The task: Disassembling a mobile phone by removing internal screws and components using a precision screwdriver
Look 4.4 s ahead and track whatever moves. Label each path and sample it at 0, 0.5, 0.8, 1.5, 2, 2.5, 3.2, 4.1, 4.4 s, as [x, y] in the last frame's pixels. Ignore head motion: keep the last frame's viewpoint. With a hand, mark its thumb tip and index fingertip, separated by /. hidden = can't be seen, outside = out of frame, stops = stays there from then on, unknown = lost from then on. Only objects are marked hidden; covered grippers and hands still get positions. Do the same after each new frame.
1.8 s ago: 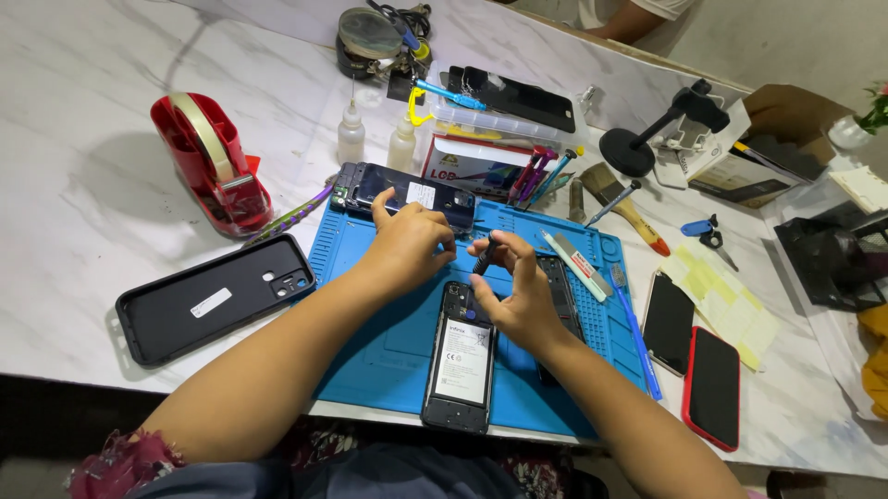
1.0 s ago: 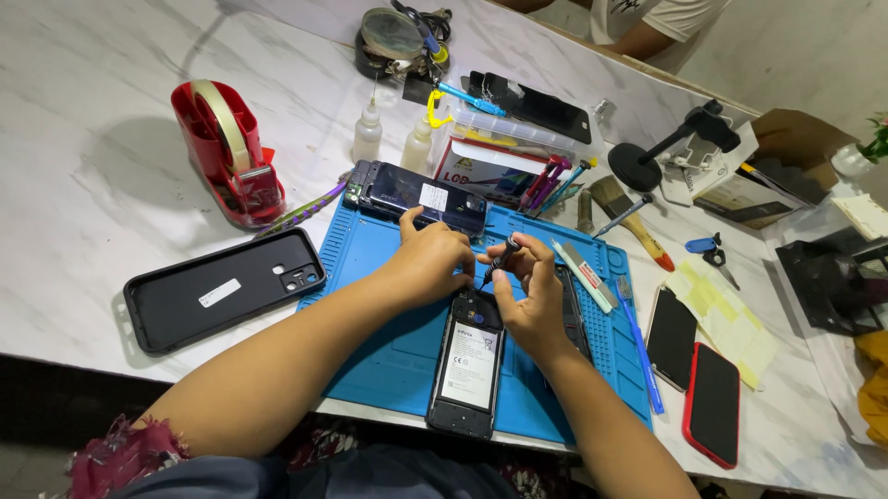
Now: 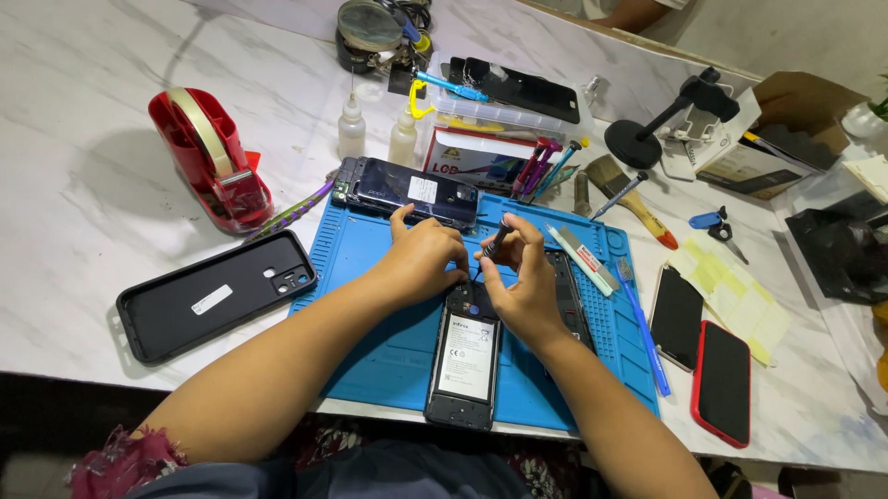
dark metal precision screwdriver: [494, 247] [499, 246] [500, 247] [677, 213] [667, 218] [502, 256] [487, 253] stops
left hand: [461, 277]/[456, 274] [461, 280]/[458, 277] [462, 281]/[457, 277] [507, 299]/[511, 303] [557, 308]/[557, 301] [442, 218]/[432, 219] [441, 254]/[448, 245] [446, 261]/[449, 253] [444, 261]/[447, 253]
right hand: [484, 260]/[506, 217] [492, 263]/[520, 217] [490, 264]/[520, 220] [647, 214]/[746, 210] [633, 221]/[722, 214] [490, 268]/[525, 232] [476, 264]/[508, 229] [469, 271]/[493, 227] [470, 268]/[494, 227]

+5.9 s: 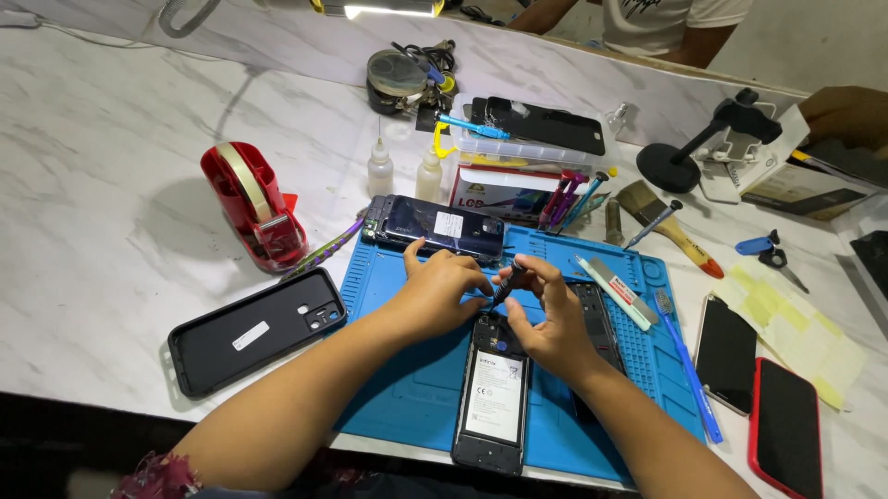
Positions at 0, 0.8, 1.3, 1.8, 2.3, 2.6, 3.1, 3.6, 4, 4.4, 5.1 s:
left hand: [481, 306]/[483, 298] [479, 308]/[482, 299] [480, 310]/[483, 300] [478, 310]/[483, 298] [478, 311]/[483, 300] [480, 313]/[482, 303] [478, 306]/[474, 301] [470, 305]/[468, 298] [469, 307]/[466, 300] [473, 302]/[466, 297] [470, 271]/[465, 271]
right hand: [506, 299]/[516, 256] [508, 295]/[525, 253] [503, 297]/[522, 260] [498, 300]/[527, 253] [502, 296]/[524, 251] [504, 293]/[535, 249] [508, 291]/[546, 249] [499, 299]/[534, 257] [498, 300]/[530, 260] [497, 301]/[526, 263] [495, 302]/[522, 264]

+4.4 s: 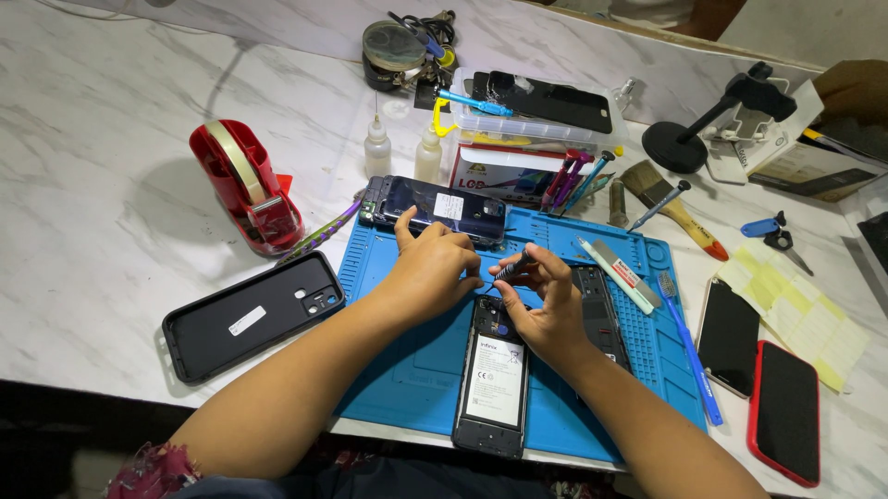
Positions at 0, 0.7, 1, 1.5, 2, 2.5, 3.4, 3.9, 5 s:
dark metal precision screwdriver: [511, 270] [507, 271] [505, 274] [508, 274] [493, 278] [497, 271] [493, 273] [496, 272] [500, 268]
left hand: [474, 285]/[467, 281] [471, 253]/[466, 254] [467, 267]/[465, 261] [467, 271]/[466, 265] [465, 270]/[464, 267] [469, 279]/[471, 274] [469, 281]/[467, 278] [470, 289]/[466, 285] [468, 293]/[463, 290]
right hand: [499, 284]/[529, 245] [497, 285]/[525, 246] [493, 285]/[519, 247] [489, 286]/[522, 250] [478, 293]/[497, 254] [491, 284]/[506, 246] [482, 286]/[506, 241] [487, 286]/[507, 243] [492, 277]/[516, 236]

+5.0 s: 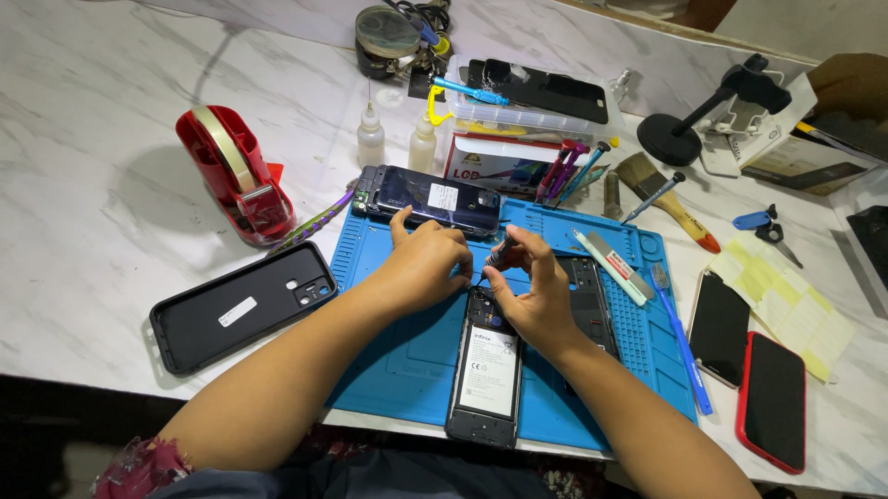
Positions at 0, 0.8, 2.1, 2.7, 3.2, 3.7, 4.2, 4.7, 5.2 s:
left hand: [462, 284]/[458, 282] [461, 283]/[459, 280] [449, 264]/[450, 269] [446, 261]/[457, 260] [460, 282]/[473, 261] [465, 284]/[483, 256] [452, 266]/[465, 261] [455, 269]/[462, 269] [461, 264]/[462, 267]
right hand: [487, 269]/[511, 227] [496, 269]/[507, 228] [479, 273]/[505, 229] [483, 269]/[506, 226] [489, 266]/[527, 221] [486, 270]/[523, 224] [482, 278]/[512, 231] [472, 286]/[501, 248] [471, 286]/[505, 247]

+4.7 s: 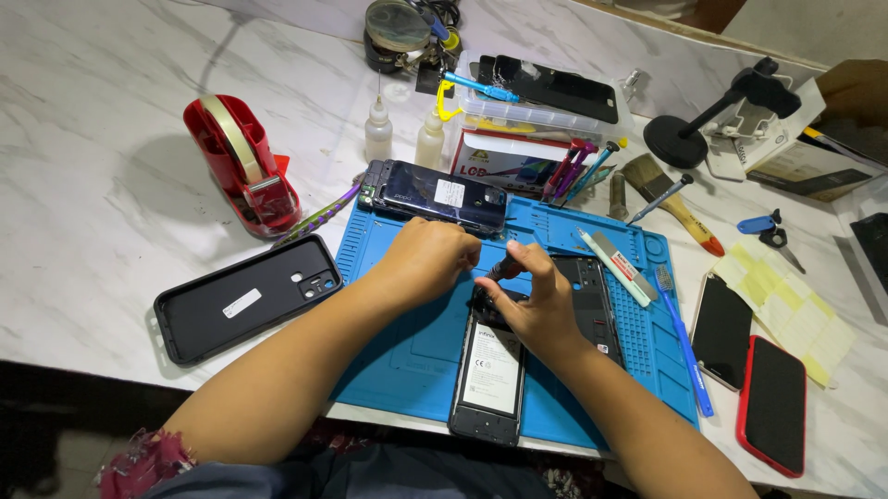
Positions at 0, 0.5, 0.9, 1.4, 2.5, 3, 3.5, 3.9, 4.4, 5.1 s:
dark metal precision screwdriver: [499, 270] [499, 271] [491, 269] [495, 264] [492, 290] [488, 281] [496, 274] [503, 262] [500, 267] [506, 270]
left hand: [461, 265]/[468, 266] [468, 261]/[469, 264] [464, 261]/[467, 264] [458, 272]/[464, 271] [596, 290]/[600, 302] [618, 286]/[630, 295] [474, 211]/[496, 193] [462, 283]/[467, 277] [468, 294]/[467, 288] [464, 288]/[466, 280]
right hand: [479, 283]/[510, 246] [477, 284]/[513, 244] [479, 284]/[500, 240] [488, 277]/[507, 232] [482, 304]/[487, 272] [473, 286]/[487, 253] [482, 288]/[505, 238] [496, 279]/[516, 231] [493, 282]/[518, 237] [493, 281]/[526, 241]

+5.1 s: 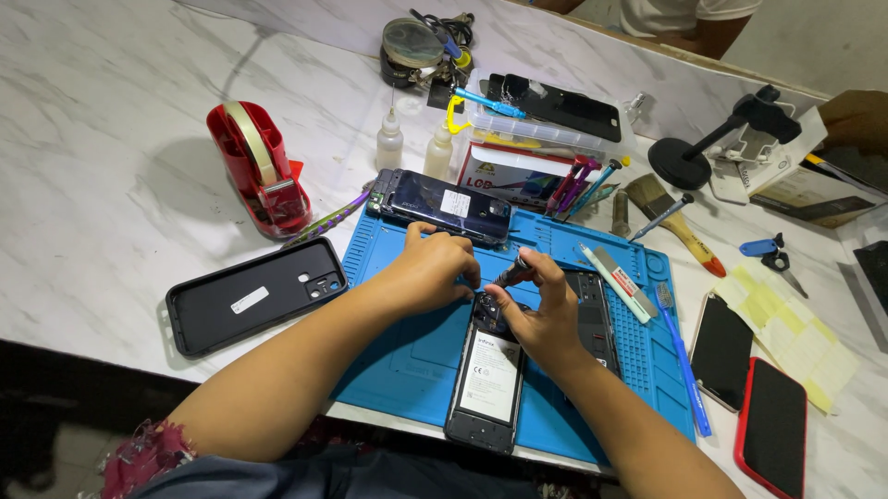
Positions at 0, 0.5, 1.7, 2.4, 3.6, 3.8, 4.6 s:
dark metal precision screwdriver: [506, 277] [507, 274] [495, 280] [504, 269] [495, 288] [500, 286] [483, 295]
right hand: [493, 288]/[526, 250] [486, 286]/[526, 244] [481, 294]/[509, 245] [495, 286]/[521, 239] [476, 299]/[504, 256] [475, 299]/[509, 258] [480, 308]/[485, 268]

